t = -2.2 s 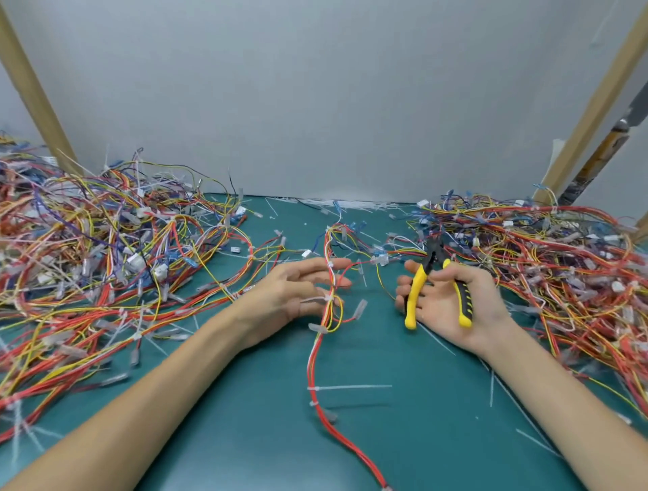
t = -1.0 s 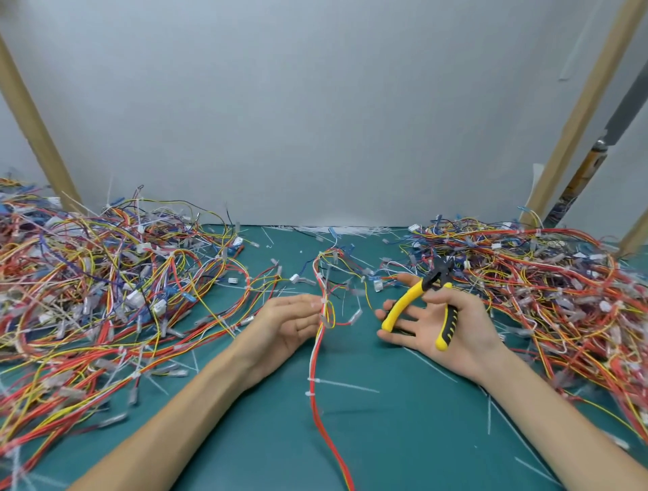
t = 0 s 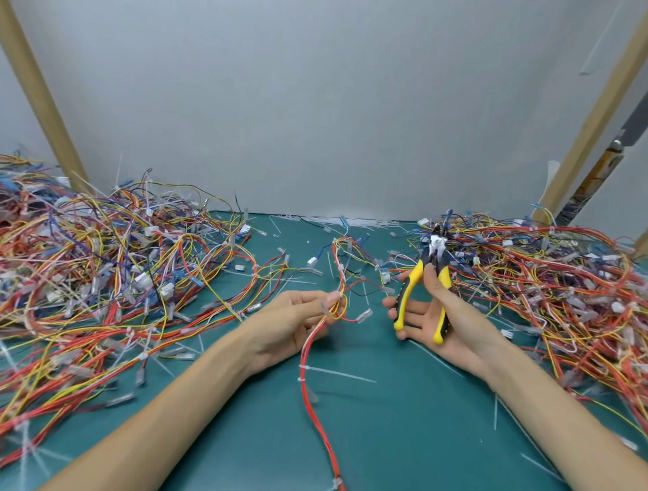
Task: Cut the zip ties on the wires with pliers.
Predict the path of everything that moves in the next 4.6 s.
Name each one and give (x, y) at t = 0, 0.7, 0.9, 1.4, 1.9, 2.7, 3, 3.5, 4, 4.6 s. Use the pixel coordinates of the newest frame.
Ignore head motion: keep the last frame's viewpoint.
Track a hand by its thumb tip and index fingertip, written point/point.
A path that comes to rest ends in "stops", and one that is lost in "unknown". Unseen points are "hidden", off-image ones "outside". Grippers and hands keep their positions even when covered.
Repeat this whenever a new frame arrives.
yellow and black cutting pliers: (429, 278) (426, 275) (426, 273) (412, 275) (392, 275) (396, 275) (395, 238) (405, 266) (424, 270) (380, 274)
zip-tied red and yellow wire harness: (309, 342) (282, 349) (282, 343) (298, 343) (260, 317) (309, 355) (306, 352) stops
left hand: (342, 298)/(347, 310) (330, 280)/(321, 308) (328, 281)/(332, 308) (326, 295)/(345, 295) (295, 242)/(310, 254) (327, 290)/(327, 312) (316, 285)/(321, 304) (317, 287)/(324, 303) (330, 292)/(335, 310) (323, 289)/(325, 313)
right hand: (422, 268)/(394, 281) (410, 277)/(407, 305) (416, 297)/(405, 299) (395, 297)/(384, 276) (383, 301)/(381, 290) (391, 283)/(389, 290) (386, 240)/(391, 251) (397, 284)/(408, 269) (419, 289)/(431, 261) (374, 291)/(389, 277)

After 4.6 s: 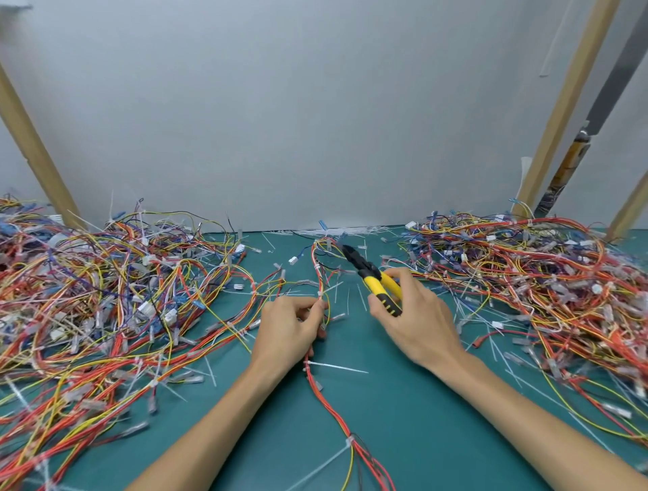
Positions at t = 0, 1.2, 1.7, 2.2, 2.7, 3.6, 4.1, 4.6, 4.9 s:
yellow and black cutting pliers: (375, 279) (368, 308) (368, 310) (366, 310) (363, 311) stops
zip-tied red and yellow wire harness: (307, 362) (306, 366) (306, 367) (304, 368) (305, 371) (330, 353) (335, 357) (331, 361) (326, 363)
left hand: (321, 300)/(326, 323) (320, 304)/(321, 331) (317, 308)/(319, 334) (318, 307)/(318, 334) (322, 308)/(318, 336) (326, 300)/(323, 323) (331, 305)/(330, 327) (333, 310)/(330, 325) (331, 310)/(326, 327)
right hand: (371, 297)/(383, 282) (372, 324)/(380, 293) (370, 325)/(378, 296) (367, 325)/(377, 296) (366, 328)/(376, 297) (366, 327)/(369, 301) (365, 325)/(371, 311) (358, 327)/(371, 315) (363, 330)/(366, 302)

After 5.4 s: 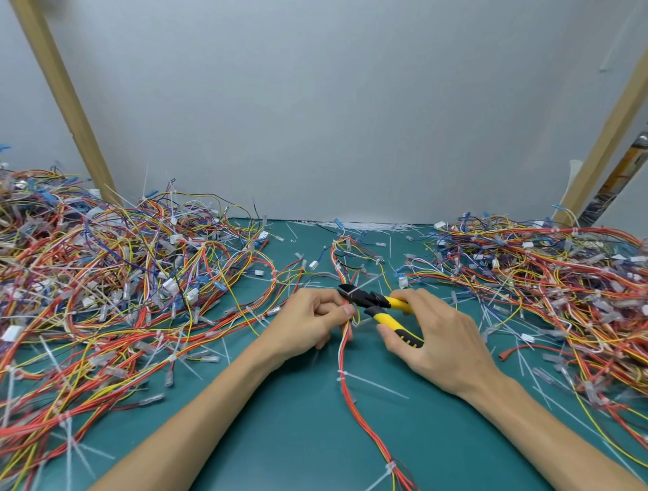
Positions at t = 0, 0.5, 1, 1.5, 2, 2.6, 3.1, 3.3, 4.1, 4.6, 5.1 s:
yellow and black cutting pliers: (383, 309) (383, 310) (382, 309) (383, 312) (400, 290) (408, 286) (413, 283) (420, 279) (426, 273) (433, 270) (445, 270)
zip-tied red and yellow wire harness: (341, 359) (342, 358) (342, 361) (343, 358) (343, 348) (377, 366) (356, 313) (352, 305) (345, 308) (382, 327) (380, 319)
left hand: (352, 307)/(346, 323) (352, 308)/(344, 324) (352, 310)/(344, 324) (352, 310)/(346, 324) (349, 298)/(343, 314) (389, 381)/(376, 378) (338, 283)/(340, 291) (329, 277)/(336, 283) (335, 284)/(345, 288) (382, 322)/(384, 347) (382, 321)/(386, 339)
right hand: (382, 327)/(390, 303) (382, 328)/(392, 310) (383, 330)/(391, 306) (381, 328)/(390, 312) (397, 307)/(406, 286) (405, 302)/(413, 286) (410, 295)/(419, 285) (419, 290)/(421, 286) (429, 283)/(425, 283) (436, 274)/(429, 279) (446, 271)/(436, 280)

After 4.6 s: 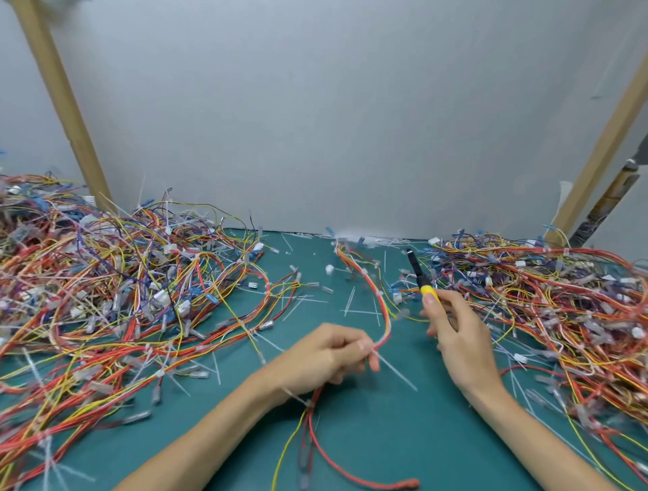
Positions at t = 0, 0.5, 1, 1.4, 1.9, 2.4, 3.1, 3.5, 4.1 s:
yellow and black cutting pliers: (426, 289) (438, 289) (436, 286) (439, 296) (437, 294) (434, 298) (433, 318) (425, 318) (419, 312)
zip-tied red and yellow wire harness: (375, 346) (373, 338) (363, 341) (358, 328) (360, 330) (360, 330) (361, 328) (359, 329) (338, 325)
left hand: (374, 341)/(376, 368) (375, 340)/(378, 358) (361, 340)/(385, 362) (360, 329)/(370, 327) (367, 333)/(364, 330) (365, 335)/(363, 332) (360, 334)/(369, 331) (359, 335)/(369, 330) (346, 319)/(350, 321)
right hand: (429, 294)/(423, 297) (439, 290)/(429, 298) (438, 291)/(426, 298) (444, 291)/(425, 311) (445, 286)/(417, 298) (443, 290)/(414, 309) (437, 308)/(405, 317) (431, 304)/(396, 320) (417, 316)/(387, 308)

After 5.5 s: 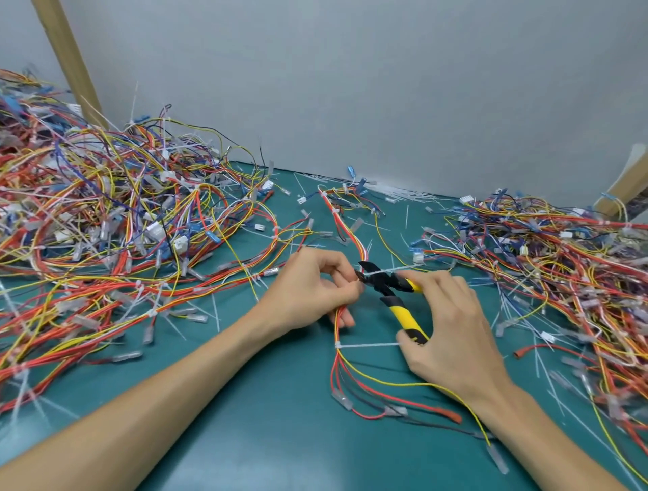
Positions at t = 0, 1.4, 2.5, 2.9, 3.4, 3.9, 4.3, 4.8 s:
yellow and black cutting pliers: (395, 294) (407, 296) (409, 304) (410, 302) (410, 300) (411, 296) (414, 300) (410, 304)
zip-tied red and yellow wire harness: (342, 304) (355, 302) (347, 309) (345, 310) (347, 305) (347, 299) (346, 301) (345, 306)
left hand: (358, 288)/(345, 291) (365, 284)/(365, 294) (367, 293)/(363, 303) (368, 287)/(367, 296) (367, 284)/(367, 293) stops
right hand: (406, 332)/(398, 276) (414, 324)/(407, 280) (428, 326)/(416, 299) (421, 322)/(414, 301) (423, 323)/(415, 302) (416, 314)/(414, 294) (429, 324)/(427, 311) (422, 325)/(412, 305)

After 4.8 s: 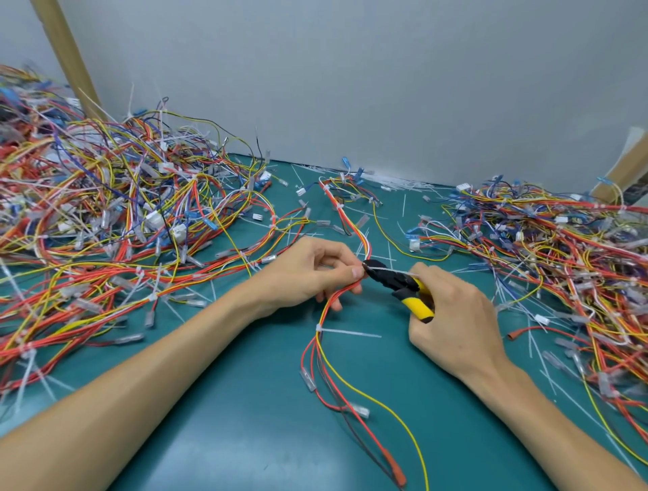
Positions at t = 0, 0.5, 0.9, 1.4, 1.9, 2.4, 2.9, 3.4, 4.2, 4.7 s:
yellow and black cutting pliers: (406, 290) (406, 290) (409, 281) (407, 287) (405, 287) (411, 285) (408, 278) (409, 280) (416, 288) (433, 290)
zip-tied red and yellow wire harness: (342, 291) (343, 292) (344, 288) (344, 288) (344, 290) (354, 297) (361, 272) (365, 273) (344, 268) (354, 244)
left hand: (361, 271)/(359, 277) (363, 271)/(361, 279) (363, 268)/(360, 276) (362, 267)/(361, 276) (362, 270)/(361, 277) (369, 279)/(377, 293) (361, 267)/(372, 284) (369, 265)/(377, 286) (373, 274)/(361, 271) (365, 243)/(387, 216)
right hand: (418, 309)/(408, 290) (423, 311)/(410, 292) (418, 304)/(416, 284) (420, 308)/(416, 291) (420, 312)/(413, 292) (425, 309)/(422, 293) (405, 299)/(404, 248) (410, 302)/(421, 269) (409, 298)/(430, 300) (410, 293)/(437, 304)

